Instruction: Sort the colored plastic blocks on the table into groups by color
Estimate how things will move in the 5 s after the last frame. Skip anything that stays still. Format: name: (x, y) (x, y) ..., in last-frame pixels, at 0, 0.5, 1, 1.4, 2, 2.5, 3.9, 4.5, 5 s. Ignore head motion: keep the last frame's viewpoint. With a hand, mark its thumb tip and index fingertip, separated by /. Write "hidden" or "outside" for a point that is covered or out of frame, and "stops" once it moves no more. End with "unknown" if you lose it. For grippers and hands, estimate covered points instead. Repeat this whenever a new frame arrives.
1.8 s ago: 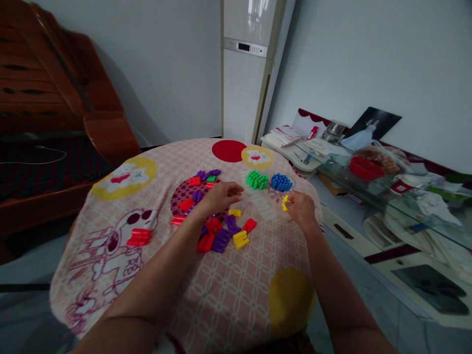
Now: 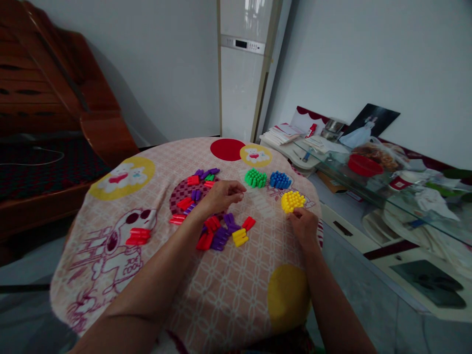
yellow plastic block: (240, 237) (240, 237) (266, 222) (305, 214) (303, 209) hidden hidden hidden hidden
purple plastic block: hidden hidden hidden hidden hidden (195, 196) hidden (196, 195) (245, 193)
left hand: (244, 198)/(246, 194) (232, 189)/(233, 186) (232, 189)/(233, 186) (231, 189)/(233, 186) (224, 183)/(224, 181) (179, 189)/(179, 188) (191, 206)/(195, 201) (200, 205)/(201, 202) (229, 195)/(231, 192)
right hand: (292, 214)/(292, 215) (252, 234)/(250, 228) (270, 224)/(269, 223) (313, 212)/(310, 212) (310, 205)/(304, 207) (279, 206)/(275, 205) (239, 206)/(235, 208) (239, 204)/(235, 206) (248, 196)/(247, 199)

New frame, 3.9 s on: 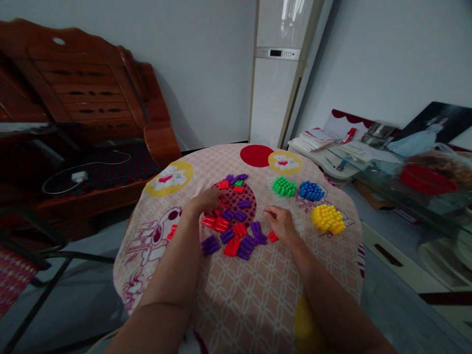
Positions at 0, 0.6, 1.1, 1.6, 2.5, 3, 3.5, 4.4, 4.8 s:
purple plastic block: hidden (226, 199) (273, 202) (292, 201) (293, 201) (293, 201) (293, 201) hidden hidden
purple plastic block: (244, 205) (244, 205) (245, 202) (245, 200) (276, 206) (301, 200) (300, 199) hidden hidden
purple plastic block: (240, 216) (240, 216) (240, 216) (240, 216) (240, 216) (240, 216) (240, 216) (270, 210) (296, 208)
left hand: (220, 209)/(224, 204) (229, 209)/(231, 206) (257, 202)/(259, 199) (247, 207)/(247, 202) (259, 209)/(266, 198) (241, 216)/(244, 212) (245, 210)/(245, 209) (268, 209)/(271, 204) (260, 213)/(263, 212)
right hand: (266, 214)/(262, 215) (266, 212)/(262, 213) (276, 205)/(274, 207) (292, 202)/(295, 198) (277, 208)/(277, 211) (301, 202)/(302, 204) (300, 201)/(300, 203) (272, 211)/(269, 211) (299, 208)/(299, 209)

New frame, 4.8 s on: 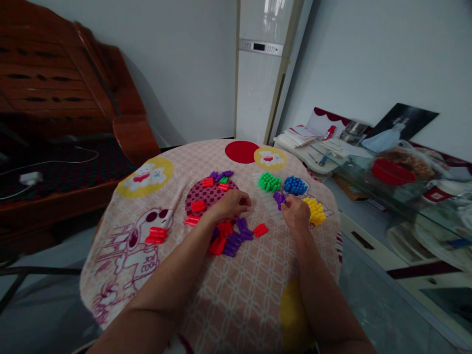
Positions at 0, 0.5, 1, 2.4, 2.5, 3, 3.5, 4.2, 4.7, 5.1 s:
purple plastic block: (242, 224) (243, 223) (253, 203) hidden hidden hidden hidden hidden hidden hidden
purple plastic block: (246, 235) (246, 235) (246, 235) (250, 209) (259, 206) (280, 204) hidden hidden hidden hidden
purple plastic block: (235, 240) (235, 240) (235, 240) (235, 240) (235, 240) (235, 240) (250, 222) (268, 201) (278, 193) (275, 192)
purple plastic block: (230, 249) (230, 249) (230, 249) (230, 249) (230, 249) (230, 249) (230, 249) (230, 249) (245, 222) (245, 214)
left hand: (246, 210)/(248, 209) (236, 227)/(244, 222) (250, 207)/(250, 202) (246, 210)/(248, 205) (245, 211)/(248, 207) (241, 210)/(245, 208) (229, 197)/(231, 196) (245, 226)/(249, 223) (247, 223)/(251, 222) (246, 214)/(250, 211)
right hand: (284, 203)/(284, 204) (288, 203)/(287, 199) (256, 210)/(253, 208) (255, 207)/(253, 205) (264, 204)/(262, 202) (283, 205)/(279, 202) (224, 265)/(227, 250) (270, 203)/(268, 201) (276, 190)/(278, 192) (270, 192)/(273, 194)

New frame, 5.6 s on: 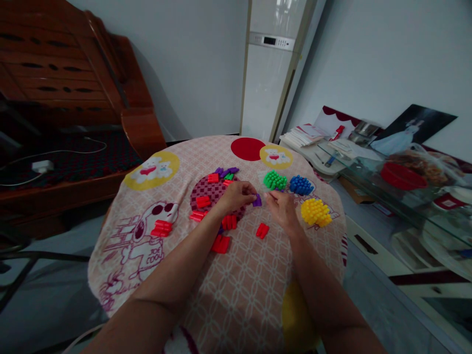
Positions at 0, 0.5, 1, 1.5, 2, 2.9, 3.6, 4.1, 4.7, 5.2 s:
purple plastic block: (257, 201) (258, 206) (278, 192) (276, 195) hidden hidden hidden hidden hidden hidden
green plastic block: (229, 177) (229, 177) (229, 177) (229, 177) (229, 177) (229, 177) (241, 215) (244, 206) (289, 179) (284, 181)
purple plastic block: (233, 171) (233, 171) (233, 171) (233, 171) (233, 171) (249, 201) (247, 205) stops
purple plastic block: (223, 174) (223, 174) (223, 174) (223, 174) (223, 174) (241, 201) hidden hidden (234, 199) (233, 199)
left hand: (255, 199)/(254, 197) (257, 203)/(258, 200) (244, 187)/(245, 184) (227, 182)/(228, 180) (217, 178)/(217, 170) (238, 209)/(250, 200) (237, 203)/(241, 204) stops
right hand: (266, 195)/(265, 204) (260, 204)/(259, 204) (277, 191)/(278, 193) (270, 196)/(270, 195) (238, 211)/(233, 206) (252, 205)/(246, 198) (241, 221)/(237, 214) (247, 209)/(245, 207) (295, 180)/(295, 180) (291, 182)/(287, 181)

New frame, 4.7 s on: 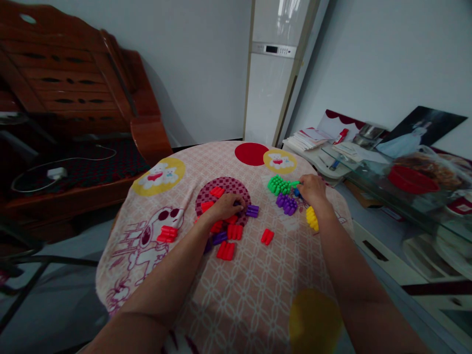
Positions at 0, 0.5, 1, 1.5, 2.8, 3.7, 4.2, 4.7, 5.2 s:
purple plastic block: (252, 210) (252, 210) (252, 210) (252, 210) (281, 203) hidden hidden hidden hidden
purple plastic block: (239, 205) (238, 205) hidden hidden (254, 208) (276, 202) (278, 201) (287, 200) hidden
right hand: (300, 185)/(299, 184) (295, 186)/(292, 185) (287, 192)/(283, 192) (250, 213)/(246, 208) (282, 200)/(280, 201) (277, 204)/(278, 204) (276, 204)/(277, 205) (288, 199)/(289, 195) (299, 203)/(294, 204)

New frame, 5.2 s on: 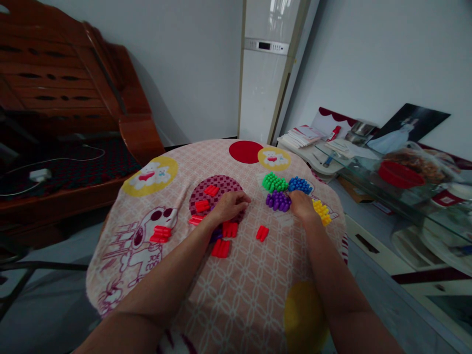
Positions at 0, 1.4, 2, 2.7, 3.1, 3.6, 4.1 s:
purple plastic block: hidden (217, 211) (217, 211) (233, 204) (251, 215) (285, 208) hidden
red plastic block: (230, 229) (226, 228) (267, 210) (248, 240) stops
left hand: (246, 205)/(249, 205) (219, 194)/(221, 192) (217, 197)/(221, 195) (229, 208)/(231, 207) (249, 217)/(251, 210) (231, 206)/(236, 204) (226, 198)/(229, 196)
right hand: (293, 199)/(288, 200) (230, 234)/(228, 233) (270, 210)/(268, 210) (251, 216)/(247, 214) (255, 214)/(252, 213) (285, 211)/(284, 210) (240, 224)/(238, 226)

